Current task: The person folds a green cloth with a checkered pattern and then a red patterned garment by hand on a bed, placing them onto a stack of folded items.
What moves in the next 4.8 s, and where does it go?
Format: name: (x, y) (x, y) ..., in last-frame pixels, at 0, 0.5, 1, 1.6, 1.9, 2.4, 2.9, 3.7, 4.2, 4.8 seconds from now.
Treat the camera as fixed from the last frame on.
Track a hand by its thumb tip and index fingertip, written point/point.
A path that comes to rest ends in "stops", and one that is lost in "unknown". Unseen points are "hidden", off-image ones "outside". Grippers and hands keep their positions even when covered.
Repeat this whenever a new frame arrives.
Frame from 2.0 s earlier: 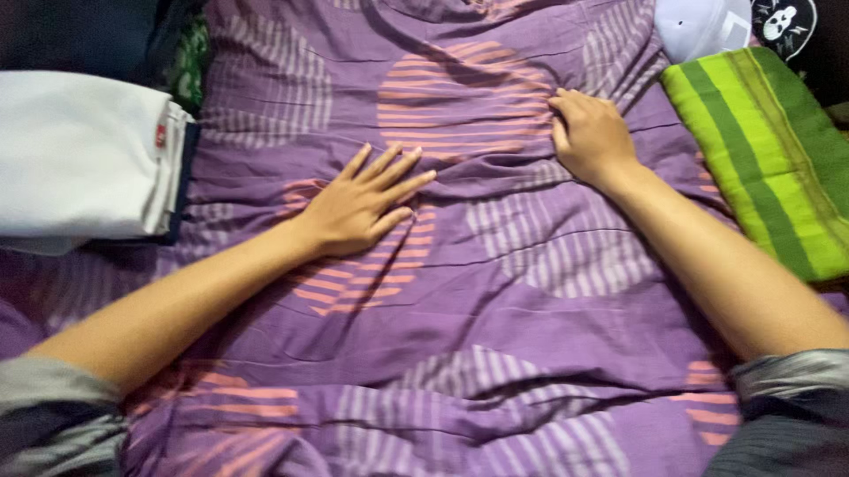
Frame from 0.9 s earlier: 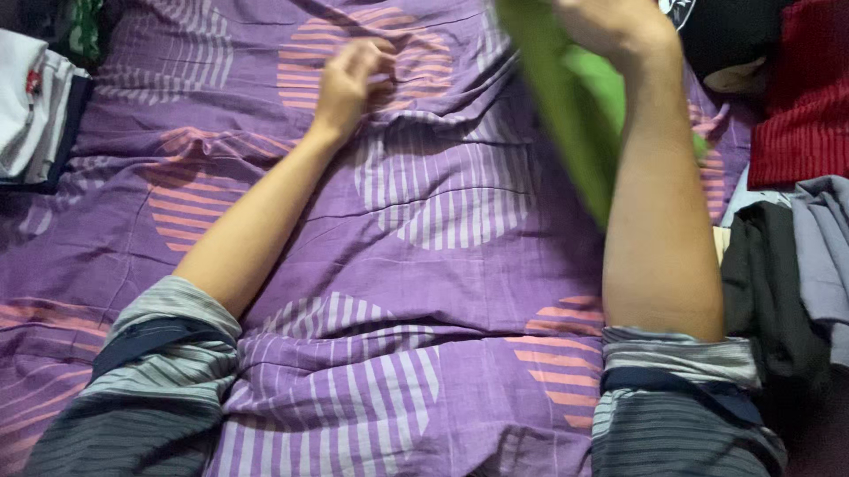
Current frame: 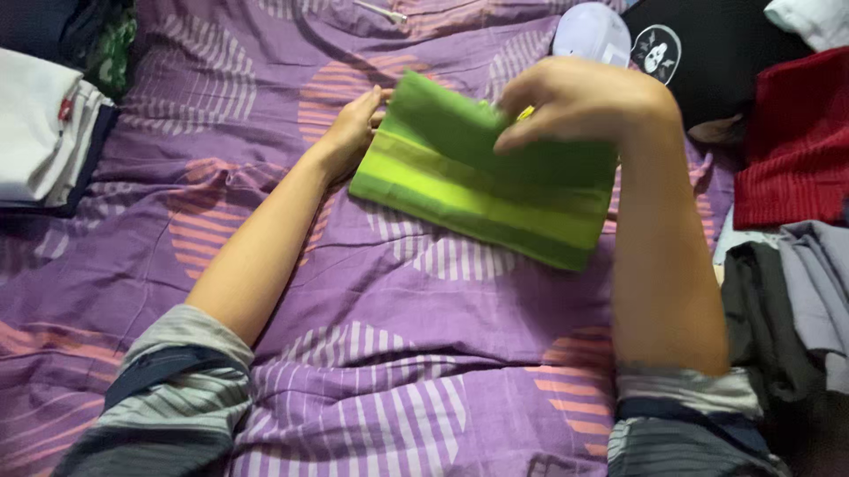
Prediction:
green striped cloth with checkered side and fringe: (484, 176) (443, 252) (437, 235) (445, 151) (438, 213) stops
left hand: (379, 94)/(398, 96) (409, 121)/(413, 96) (396, 118)/(423, 75) (424, 172)/(410, 138) (353, 131)/(393, 158) (432, 132)/(423, 95) (405, 114)/(390, 79) (376, 102)/(354, 65) stops
right hand: (508, 151)/(510, 137) (538, 157)/(557, 143) (559, 115)/(556, 109) (493, 184)/(490, 152) (549, 124)/(511, 130) (455, 128)/(460, 94) (423, 141)/(424, 103) (340, 237)/(324, 181) (343, 233)/(326, 183) (347, 228)/(328, 183)

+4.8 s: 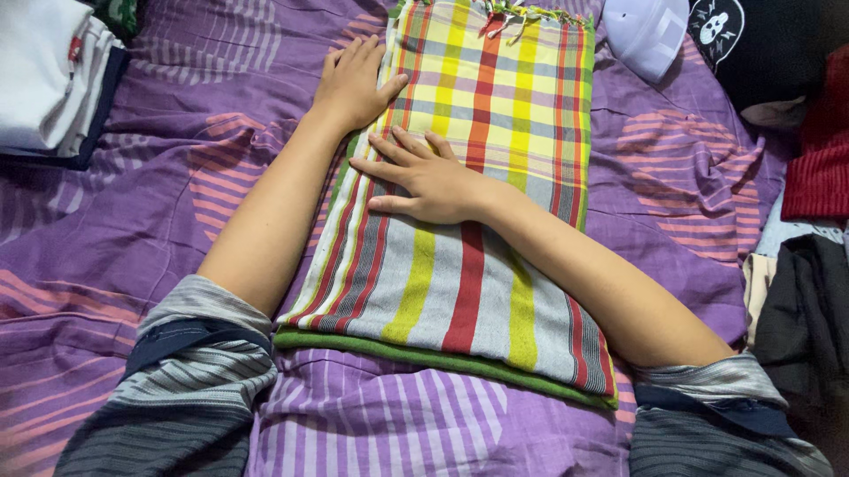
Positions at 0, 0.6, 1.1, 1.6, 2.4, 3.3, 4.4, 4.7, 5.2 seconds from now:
left hand: (402, 80)/(380, 42) (401, 71)/(386, 30) (422, 89)/(422, 59) (425, 88)/(424, 59) (495, 151)/(503, 113) (352, 164)/(387, 143) (309, 271)/(357, 228) (328, 292)/(367, 261) (331, 292)/(368, 260)
right hand: (373, 212)/(354, 163) (370, 208)/(353, 163) (433, 134)/(422, 130) (513, 95)/(509, 78) (510, 96)/(507, 79) (574, 142)/(585, 100) (549, 323)/(533, 271) (538, 329)/(517, 280) (551, 308)/(529, 270)

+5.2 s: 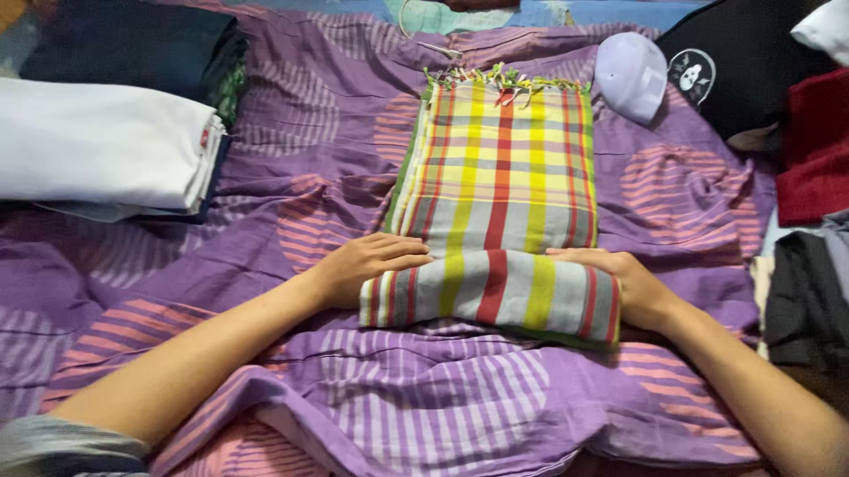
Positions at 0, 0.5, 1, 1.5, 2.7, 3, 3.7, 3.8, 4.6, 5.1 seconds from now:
green striped cloth with checkered side and fringe: (495, 212) (488, 198) (497, 200) (493, 217) (495, 217) (493, 223) (495, 206) (495, 201) (495, 202) (484, 195)
left hand: (401, 285)/(428, 258) (394, 259)/(427, 245) (409, 220)/(420, 239) (398, 243)/(402, 267) (408, 243)/(432, 207) (401, 244)/(429, 212) (406, 199)/(405, 188) (408, 198)/(403, 165) (443, 152)/(429, 156) (422, 148)/(418, 144)
right hand: (574, 286)/(552, 260) (574, 291)/(544, 265) (586, 231)/(569, 244) (578, 245)/(564, 248) (575, 259)/(556, 213) (580, 274)/(560, 226) (587, 213)/(594, 191) (586, 210)/(607, 173) (496, 155)/(514, 164) (491, 156)/(500, 149)

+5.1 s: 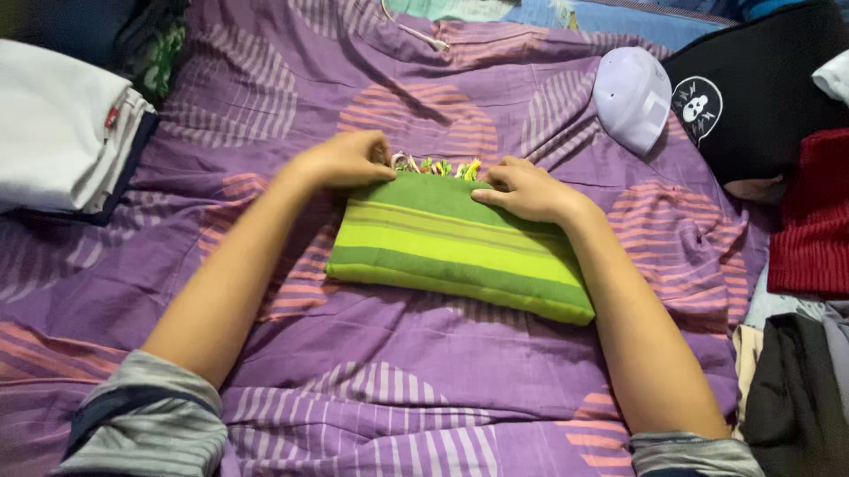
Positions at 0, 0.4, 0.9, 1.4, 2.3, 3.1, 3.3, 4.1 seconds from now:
green striped cloth with checkered side and fringe: (462, 242) (463, 256) (462, 257) (467, 174) (449, 221) (454, 225) (452, 222) (456, 203)
left hand: (393, 176)/(389, 168) (445, 195)/(429, 179) (407, 223)/(416, 208) (398, 134)/(401, 104) (447, 180)/(444, 164) (392, 173)/(369, 170) (375, 174)/(373, 163) (448, 183)/(457, 153)
right hand: (475, 199)/(488, 187) (488, 217)/(508, 214) (528, 236)/(527, 228) (548, 164)/(551, 144) (468, 180)/(476, 170) (515, 170)/(530, 175) (539, 184)/(539, 178) (479, 173)/(485, 148)

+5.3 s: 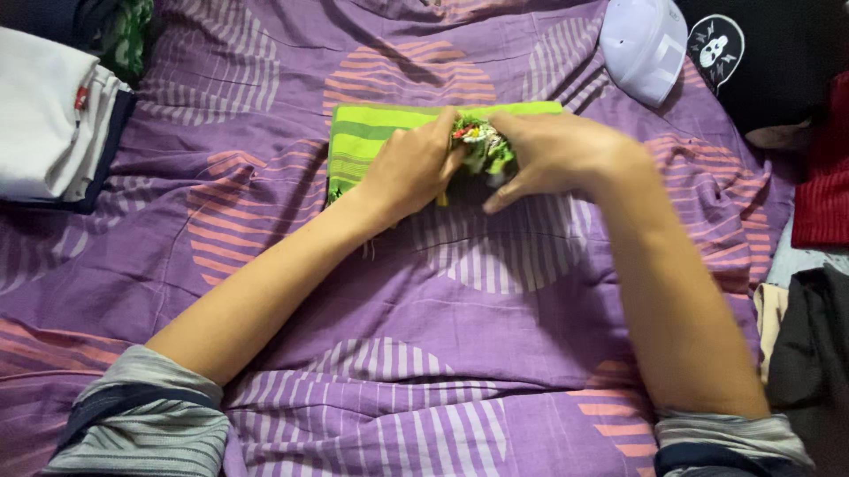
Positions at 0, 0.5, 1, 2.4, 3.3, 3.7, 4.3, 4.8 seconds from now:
green striped cloth with checkered side and fringe: (444, 156) (501, 140) (461, 259) (427, 165) (421, 164) (425, 143) (398, 253) (406, 255)
left hand: (470, 152)/(453, 128) (386, 147)/(397, 98) (411, 209)/(408, 211) (421, 133)/(424, 100) (350, 102)/(360, 114) (336, 90)/(342, 54) (361, 153)/(369, 142) (371, 221)/(377, 183)
right hand: (498, 188)/(496, 135) (556, 125)/(546, 84) (522, 199)/(528, 197) (459, 144)/(461, 103) (486, 150)/(507, 133) (527, 143)/(521, 112) (467, 209)/(450, 183) (468, 217)/(481, 210)

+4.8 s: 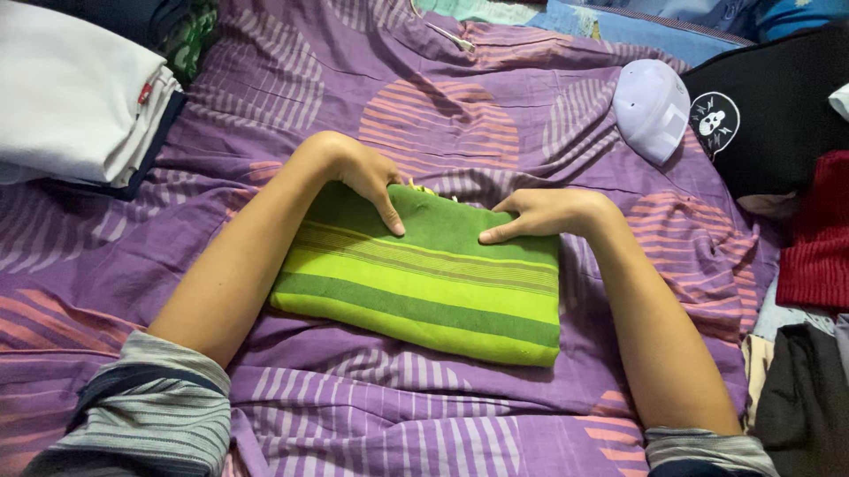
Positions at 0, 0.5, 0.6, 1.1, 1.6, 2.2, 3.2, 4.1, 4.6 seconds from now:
green striped cloth with checkered side and fringe: (422, 272) (422, 269) (427, 263) (440, 238) (435, 204) outside outside (24, 253) hidden
left hand: (395, 236)/(399, 201) (373, 224)/(365, 200) (368, 208)/(363, 187) (386, 178)/(387, 175) (348, 147)/(344, 103) outside outside (408, 152)/(394, 129) (524, 199)/(539, 180)
right hand: (486, 242)/(494, 236) (509, 261)/(478, 236) (519, 253)/(485, 221) (527, 222)/(510, 209) (524, 179)/(503, 148) (113, 165)/(126, 140) (32, 276)/outside (520, 162)/(516, 135) (607, 216)/(603, 203)

